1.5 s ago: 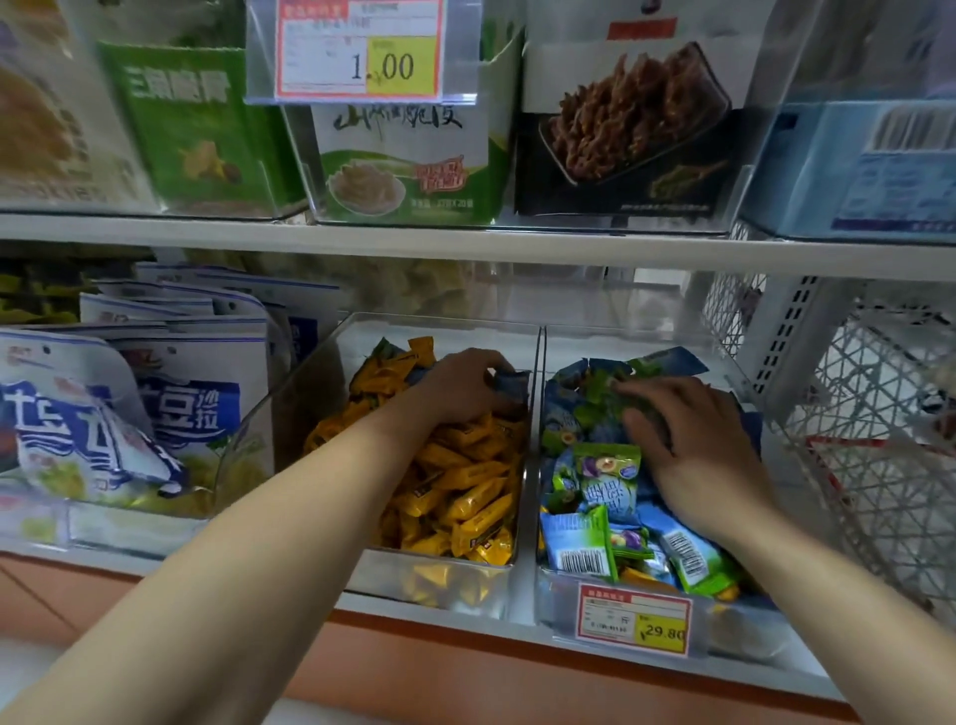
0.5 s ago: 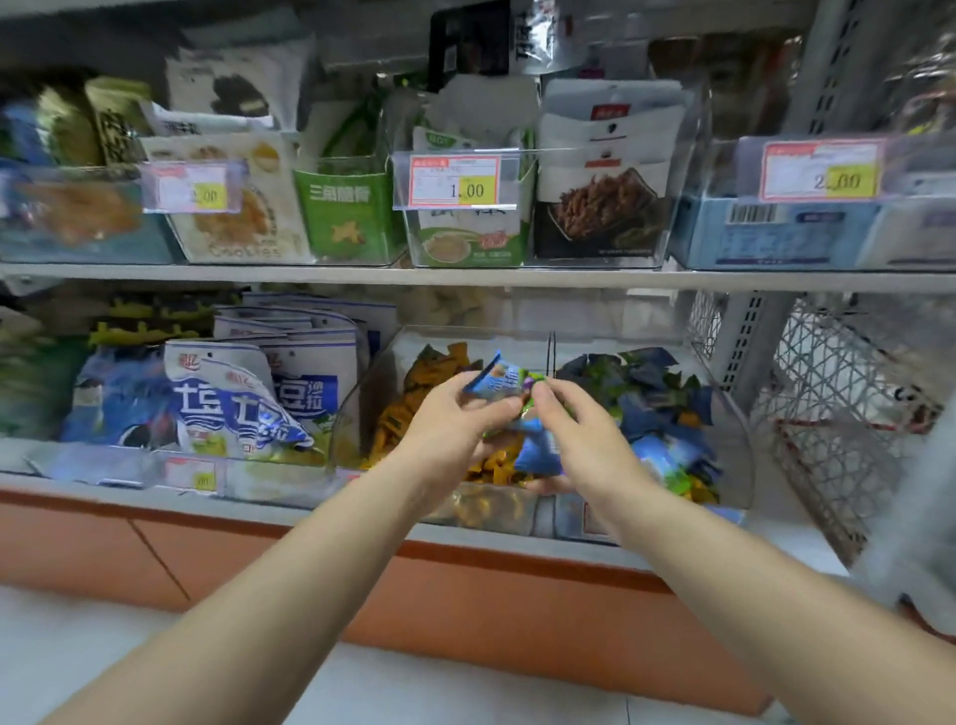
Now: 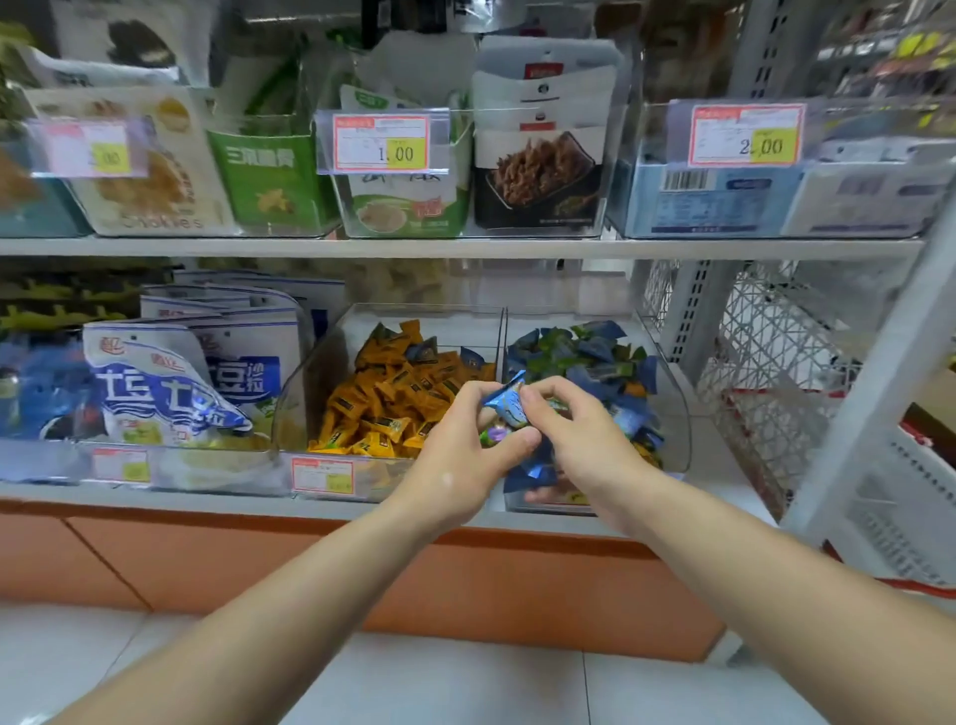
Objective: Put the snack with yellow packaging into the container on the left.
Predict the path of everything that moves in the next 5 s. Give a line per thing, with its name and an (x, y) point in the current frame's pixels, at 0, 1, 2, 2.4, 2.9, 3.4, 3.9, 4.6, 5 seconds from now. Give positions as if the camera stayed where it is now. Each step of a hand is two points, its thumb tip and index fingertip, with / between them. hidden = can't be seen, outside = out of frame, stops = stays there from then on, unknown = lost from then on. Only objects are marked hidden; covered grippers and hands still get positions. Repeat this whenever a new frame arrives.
bunch of blue-green snack packets: (515, 423) (595, 414) hidden hidden hidden hidden hidden hidden hidden
blue-green snack packet: (423, 351) (423, 351) (423, 351) (423, 351) (418, 350) (397, 319) (475, 373) (567, 334) (575, 331)
left hand: (538, 431)/(515, 396) (511, 431)/(488, 388) (506, 437)/(490, 393) (444, 370)/(445, 363) (417, 360)/(425, 334) (394, 315)/(395, 308) (461, 358)/(456, 352) (474, 344)/(475, 332) (466, 341)/(461, 342)
right hand: (520, 385)/(512, 407) (600, 368)/(595, 366) (543, 346)/(545, 331) (473, 394)/(488, 345) (480, 393)/(489, 350) (478, 391)/(489, 350) (436, 406)/(459, 300) (536, 339)/(548, 345) (547, 334)/(557, 338)

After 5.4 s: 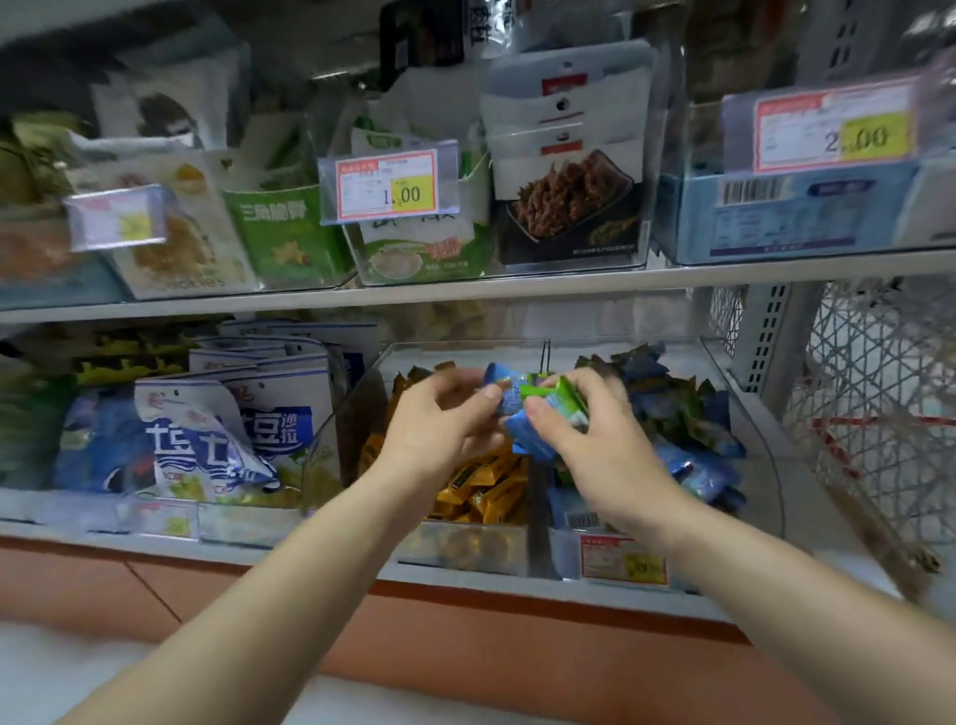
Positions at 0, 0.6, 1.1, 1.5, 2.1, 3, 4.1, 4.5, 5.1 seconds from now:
blue-green snack packet: (557, 401) (573, 400) (580, 403) (595, 417) (619, 433) hidden hidden hidden hidden
blue-green snack packet: (511, 395) (541, 423) (550, 425) (566, 439) (591, 458) hidden hidden hidden hidden
blue-green snack packet: (421, 375) (422, 377) (437, 371) (438, 372) (473, 384) (599, 391) hidden hidden hidden
blue-green snack packet: hidden hidden hidden hidden hidden (427, 392) (419, 384) (417, 382) (412, 417)
left hand: (495, 387)/(490, 376) (422, 375)/(420, 362) (438, 388)/(432, 389) (445, 381)/(426, 363) (477, 385)/(470, 363) (605, 408)/(601, 371) (375, 515)/(383, 513) (377, 513)/(385, 511) (401, 453)/(382, 421)
right hand: (529, 397)/(537, 394) (540, 398)/(555, 376) (548, 403)/(563, 378) (561, 417)/(575, 390) (583, 432)/(597, 404) (627, 373)/(646, 347) (395, 387)/(417, 367) (409, 393)/(421, 395) (424, 397)/(409, 396)

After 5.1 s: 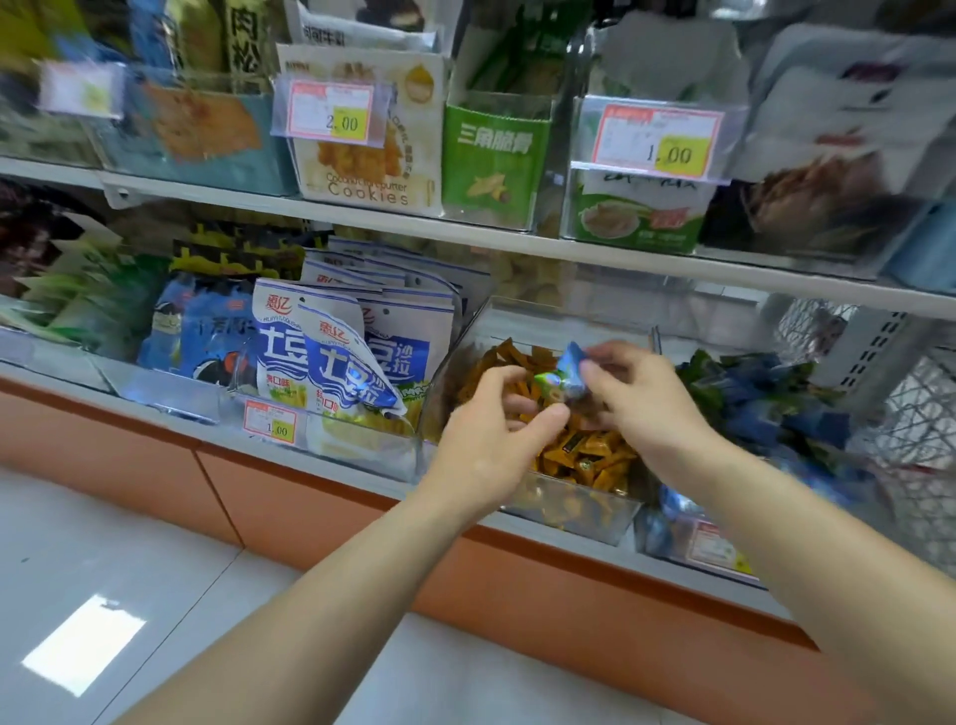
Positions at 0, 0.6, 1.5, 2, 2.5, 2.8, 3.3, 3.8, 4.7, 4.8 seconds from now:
blue-green snack packet: (563, 377) (763, 409) hidden hidden hidden hidden hidden hidden hidden hidden
blue-green snack packet: hidden hidden hidden (513, 357) (523, 345) (464, 371) (436, 403) (449, 395) (412, 395) (408, 398)
left hand: (564, 410)/(532, 374) (590, 457)/(582, 413) (481, 434)/(432, 361) (475, 412)/(441, 350) (470, 411)/(448, 362) (478, 382)/(472, 360) (446, 405)/(430, 380) (463, 400)/(442, 379) (433, 405)/(406, 374) (428, 405)/(401, 377)
right hand: (581, 360)/(570, 356) (731, 413)/(740, 402) (493, 373)/(487, 368) (518, 338)/(508, 330) (520, 349)/(515, 333) (489, 357)/(478, 348) (505, 368)/(495, 353) (512, 329)/(512, 326) (476, 425)/(467, 410) (467, 441)/(456, 415)

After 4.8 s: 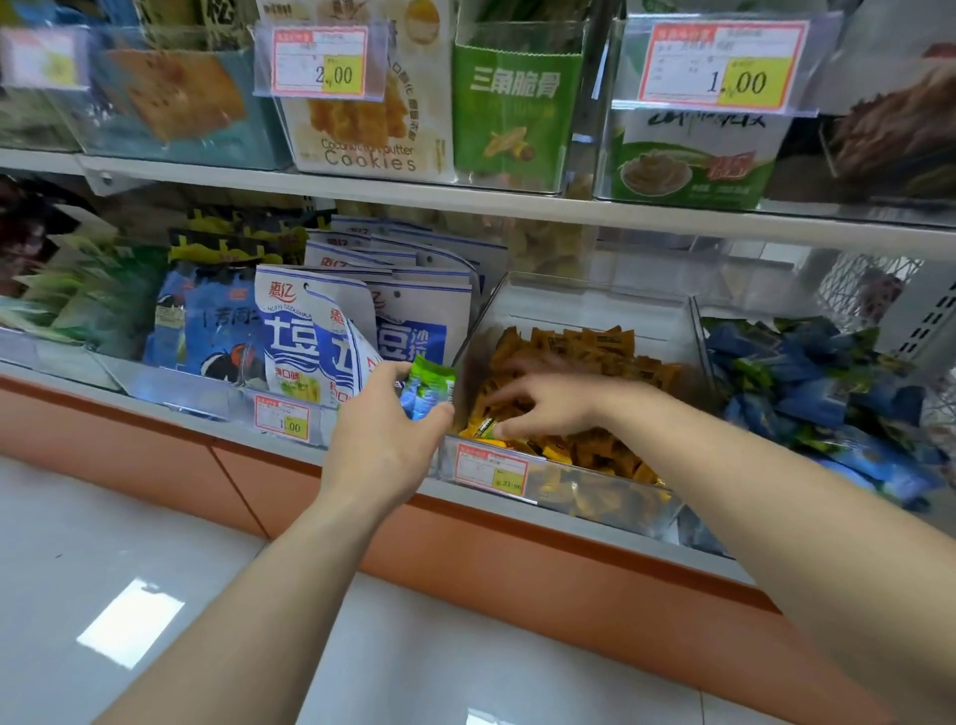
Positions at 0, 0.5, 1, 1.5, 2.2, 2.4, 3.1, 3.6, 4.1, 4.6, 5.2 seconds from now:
blue-green snack packet: (427, 389) (434, 391) (464, 387) (732, 429) hidden hidden hidden hidden hidden hidden hidden
blue-green snack packet: hidden (490, 430) (527, 373) (850, 430) hidden hidden hidden hidden hidden hidden hidden
left hand: (449, 396)/(418, 366) (455, 401)/(426, 367) (486, 395)/(459, 365) (757, 459)/(741, 406) (794, 428)/(777, 385) (800, 427)/(788, 382) (526, 465)/(508, 423) (497, 464)/(506, 432) (502, 450)/(506, 433) stops
right hand: (492, 431)/(478, 402) (506, 363)/(502, 352) (543, 357)/(540, 350) (853, 418)/(861, 411) (873, 441)/(859, 397) (883, 436)/(875, 402) (599, 411)/(587, 396) (536, 420)/(540, 399) (518, 426)/(519, 413) (532, 455)/(518, 395) (542, 362)/(560, 329)

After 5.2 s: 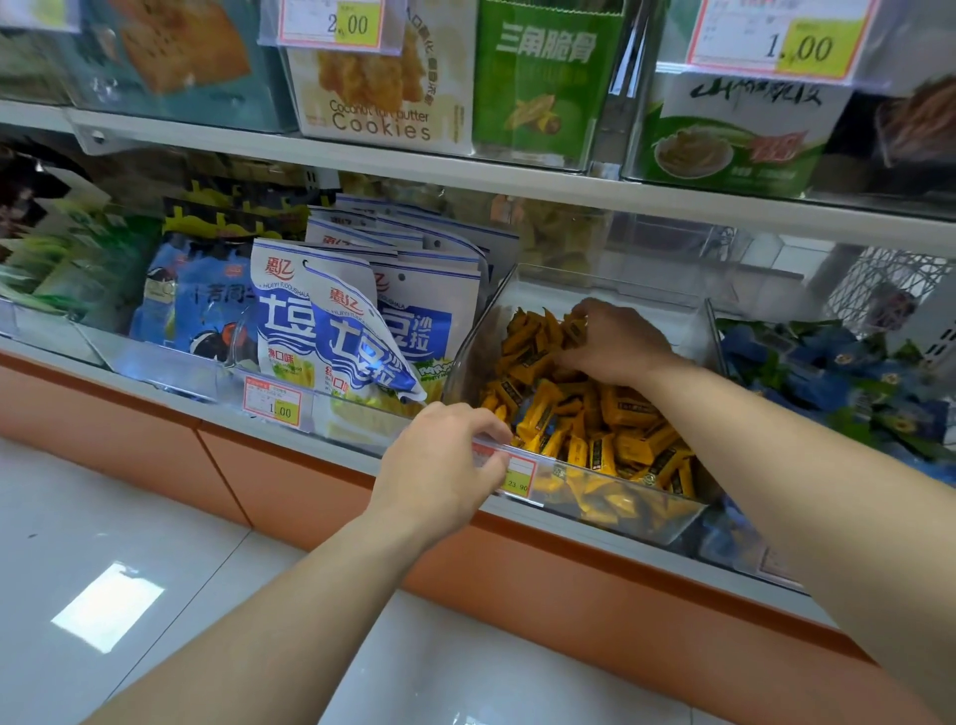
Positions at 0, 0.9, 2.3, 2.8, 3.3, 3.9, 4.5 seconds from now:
blue-green snack packet: hidden (657, 371) (801, 415) (802, 415) outside hidden hidden
blue-green snack packet: hidden hidden hidden hidden (910, 394) (892, 344) hidden
left hand: (509, 444)/(510, 430) (554, 421)/(555, 394) (627, 389)/(617, 366) (630, 394)/(617, 370) (935, 421)/(922, 373) (911, 367)/(908, 328) outside/(941, 552)
right hand: (549, 357)/(568, 325) (622, 396)/(627, 346) (780, 422)/(788, 376) (781, 423)/(795, 371) outside outside outside

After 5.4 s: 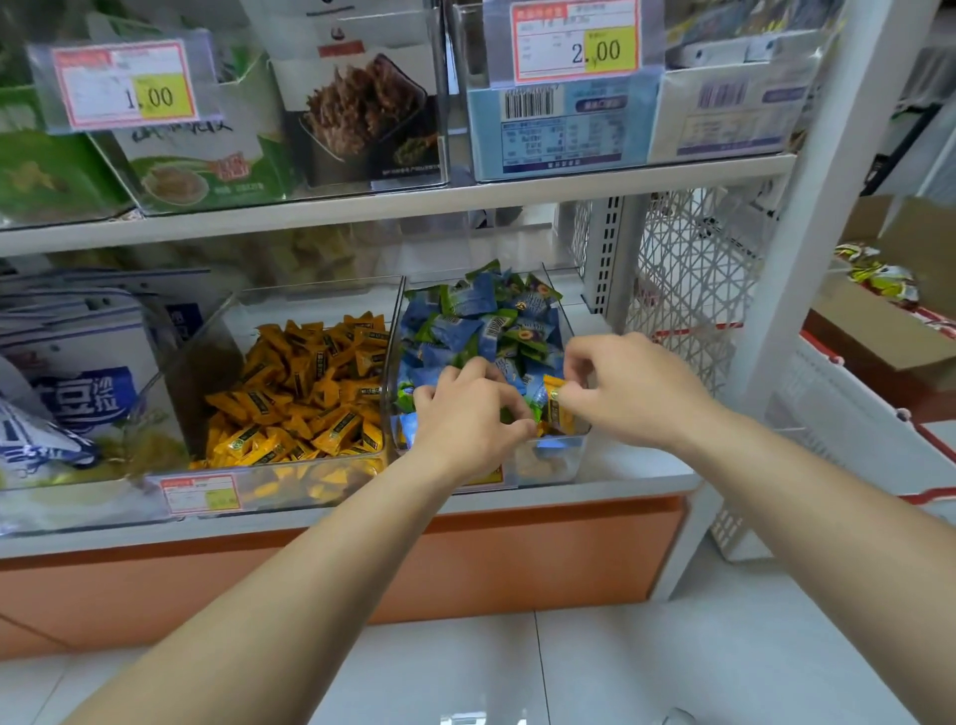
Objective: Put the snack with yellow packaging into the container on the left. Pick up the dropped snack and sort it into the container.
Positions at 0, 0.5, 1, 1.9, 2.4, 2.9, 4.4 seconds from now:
small yellow snack packet: (556, 404) (533, 395) (491, 572) outside outside (428, 615) (386, 434)
small yellow snack packet: hidden (573, 396) (517, 397) outside outside (437, 674) (396, 440)
left hand: (540, 417)/(529, 423) (523, 371)/(522, 385) (500, 362)/(502, 371) outside outside (439, 622)/(445, 608) (412, 433)/(413, 403)
right hand: (566, 389)/(579, 389) (587, 361)/(571, 364) (529, 392)/(527, 385) outside outside (444, 631)/(447, 617) (450, 466)/(464, 448)

